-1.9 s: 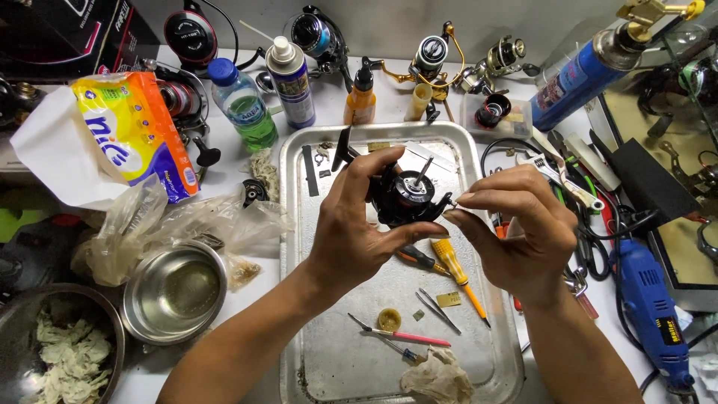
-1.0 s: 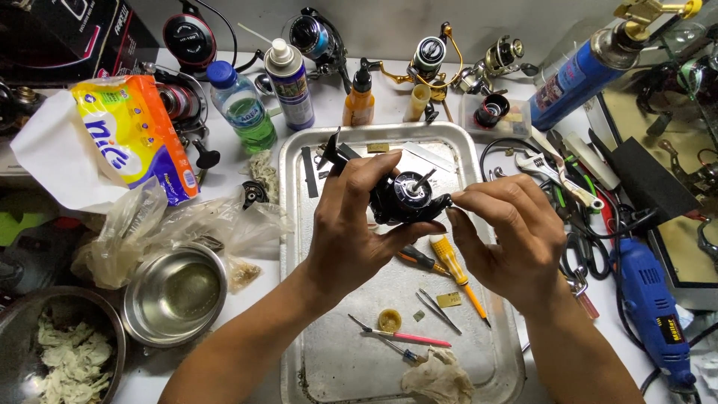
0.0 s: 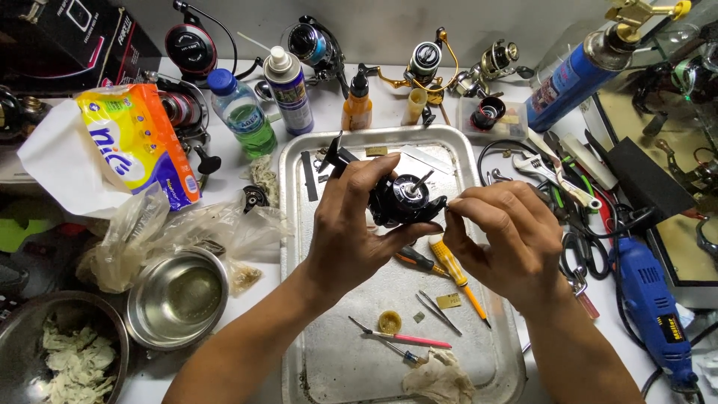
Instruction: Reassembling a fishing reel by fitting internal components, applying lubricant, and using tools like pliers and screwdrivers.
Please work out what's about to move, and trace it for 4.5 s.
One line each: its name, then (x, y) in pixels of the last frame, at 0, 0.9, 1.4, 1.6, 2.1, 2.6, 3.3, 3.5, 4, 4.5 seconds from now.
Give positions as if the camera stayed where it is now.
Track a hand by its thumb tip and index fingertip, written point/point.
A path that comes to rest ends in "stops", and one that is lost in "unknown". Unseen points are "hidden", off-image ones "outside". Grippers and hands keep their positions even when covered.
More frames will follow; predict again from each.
black fishing reel body: (399, 199) (392, 196) (407, 236) (402, 236) (401, 234) (391, 202) (405, 249) (411, 251) (415, 281) (430, 256)
steel slip-joint pliers: hidden hidden hidden hidden hidden hidden hidden hidden (565, 261) (570, 216)
left hand: (436, 233)/(393, 163) (395, 199)/(404, 166) (424, 228)/(437, 225) (427, 237)/(432, 234) (439, 258)/(429, 222) (400, 195)/(415, 190) (423, 238)/(425, 243) (447, 285)/(428, 248) (443, 324)/(416, 285) (457, 302)/(432, 251)
right hand: (449, 209)/(456, 205) (424, 224)/(438, 218) (448, 237)/(447, 223) (445, 245)/(439, 238) (440, 235)/(434, 228) (559, 216)/(563, 198) (588, 278)/(580, 266) (578, 265)/(562, 236) (569, 256)/(572, 259) (555, 214)/(540, 219)

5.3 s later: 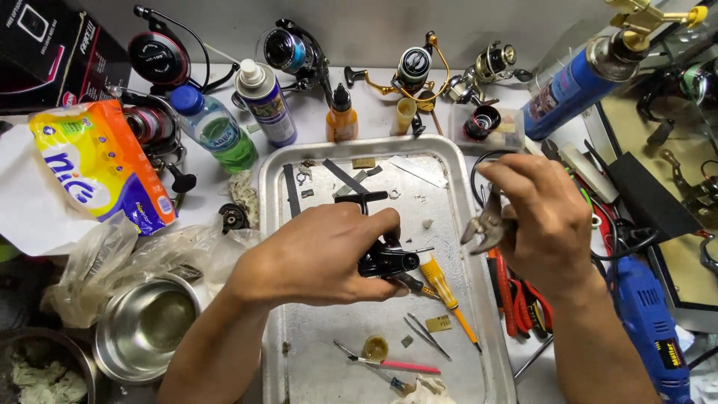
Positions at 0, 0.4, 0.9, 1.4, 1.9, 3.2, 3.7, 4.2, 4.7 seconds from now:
black fishing reel body: (381, 256) (375, 244) (364, 259) (380, 265) (386, 268) (377, 270) (375, 277) (373, 273) (373, 271)
steel slip-joint pliers: (490, 219) (564, 171) (553, 196) (472, 235) (456, 254) (562, 242) (557, 247) (557, 247) hidden
long offset ring wrench: (534, 356) (534, 356) (534, 356) (534, 356) (534, 356) (534, 356) (543, 378) (550, 394) (550, 394)
left hand: (397, 291)/(386, 245) (392, 272)/(377, 238) (378, 288)/(358, 251) (393, 296)/(372, 254) (392, 299)/(372, 259) (392, 300)/(369, 260) (391, 308)/(366, 262) (392, 303)/(363, 262) (389, 299)/(363, 259)
right hand: (494, 189)/(486, 168) (568, 202)/(583, 208) (554, 219)/(562, 198) (514, 195)/(494, 188) (509, 208)/(477, 207) (560, 273)/(591, 232) (534, 300)/(550, 288) (542, 280)/(552, 271) (512, 267)/(531, 253)

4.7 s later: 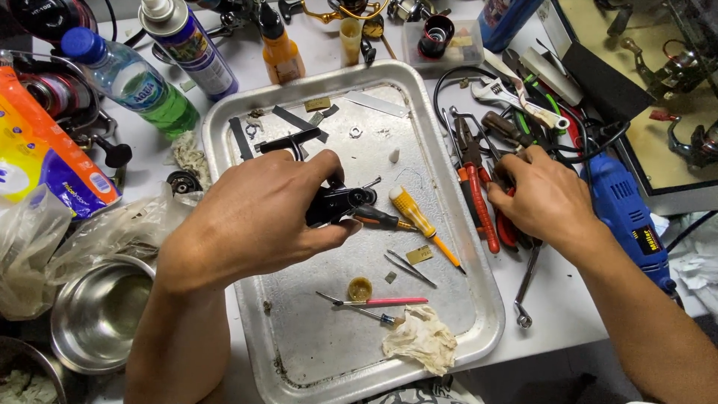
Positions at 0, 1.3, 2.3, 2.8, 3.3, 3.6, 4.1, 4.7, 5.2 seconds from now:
black fishing reel body: (334, 203) (328, 199) (325, 196) (325, 195) (325, 192) (330, 194) (333, 201) (347, 221) (346, 222)
dark long-nose pliers: hidden hidden (499, 141) (503, 138) (531, 95) (622, 64) (526, 126) (407, 203) (405, 206)
small red-and-black pliers: (509, 222) (480, 256) (480, 256) (480, 256) (480, 256) (480, 256) (480, 256) hidden hidden
left hand: (356, 228)/(322, 194) (347, 224)/(318, 189) (340, 219)/(311, 191) (339, 219)/(311, 188) (338, 220)/(312, 185) (344, 224)/(319, 187) (351, 235)/(344, 193) (357, 251)/(343, 218) (356, 252)/(340, 220)
right hand: (484, 184)/(502, 168) (478, 155)/(488, 138) (480, 154)/(489, 144) (485, 145)/(494, 139) (523, 100)/(531, 97) (621, 46)/(621, 51) (430, 164)/(408, 159) (408, 181)/(383, 165) (404, 186)/(379, 171)

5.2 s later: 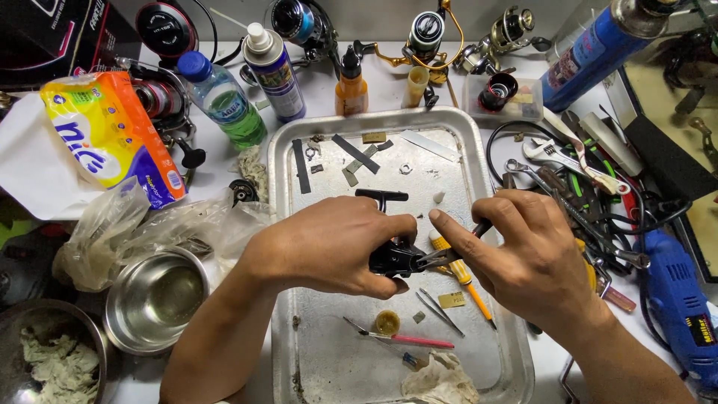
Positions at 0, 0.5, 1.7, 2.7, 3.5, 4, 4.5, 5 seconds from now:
black fishing reel body: (393, 258) (393, 259) (394, 263) (397, 262) (413, 218) (424, 211) stops
dark long-nose pliers: (454, 254) (454, 257) (451, 258) (448, 259) (487, 227) (474, 222) (470, 225) (471, 228)
left hand: (398, 288)/(387, 254) (397, 289)/(384, 253) (404, 292)/(388, 268) (403, 287)/(387, 264) (425, 245)/(424, 202) (443, 233)/(416, 193) stops
right hand: (455, 234)/(434, 216) (450, 244)/(435, 218) (449, 240)/(431, 220) (446, 242)/(428, 218) (486, 234)/(489, 210) (475, 252)/(486, 223) (479, 257)/(488, 238) (484, 251)/(488, 240)

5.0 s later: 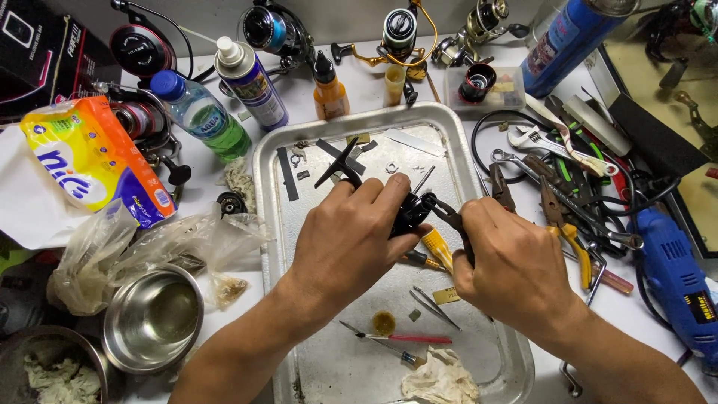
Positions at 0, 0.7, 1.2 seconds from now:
black fishing reel body: (408, 212) (404, 228) (402, 235)
dark long-nose pliers: (457, 222) (466, 229) (464, 238)
left hand: (426, 229)/(396, 195) (414, 251)/(411, 202) (404, 261)/(406, 212)
right hand: (471, 245)/(474, 233) (482, 252)/(482, 224) (492, 244)/(485, 237)

